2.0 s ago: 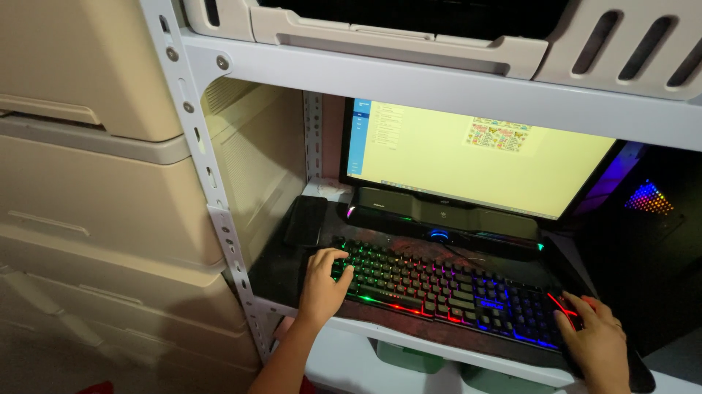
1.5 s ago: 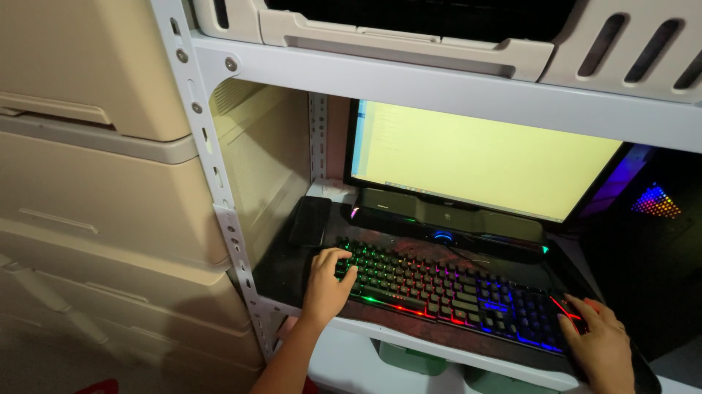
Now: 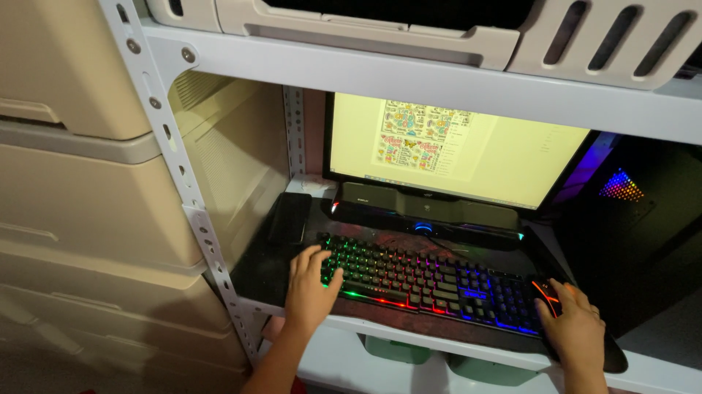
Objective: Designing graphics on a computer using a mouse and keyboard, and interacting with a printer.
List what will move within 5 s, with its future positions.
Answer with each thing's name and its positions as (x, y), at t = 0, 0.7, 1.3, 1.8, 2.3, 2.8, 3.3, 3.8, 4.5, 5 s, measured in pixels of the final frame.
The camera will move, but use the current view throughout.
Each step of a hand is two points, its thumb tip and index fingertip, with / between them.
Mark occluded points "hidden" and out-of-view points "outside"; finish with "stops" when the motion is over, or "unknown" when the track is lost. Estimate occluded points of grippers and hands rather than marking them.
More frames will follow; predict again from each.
left hand: (339, 273)/(329, 254) (340, 295)/(316, 266) (339, 293)/(317, 270) (339, 293)/(317, 269) (339, 293)/(318, 270) (339, 294)/(319, 270) (339, 294)/(319, 270) (341, 277)/(315, 251) (342, 266)/(321, 238) (341, 267)/(324, 240)

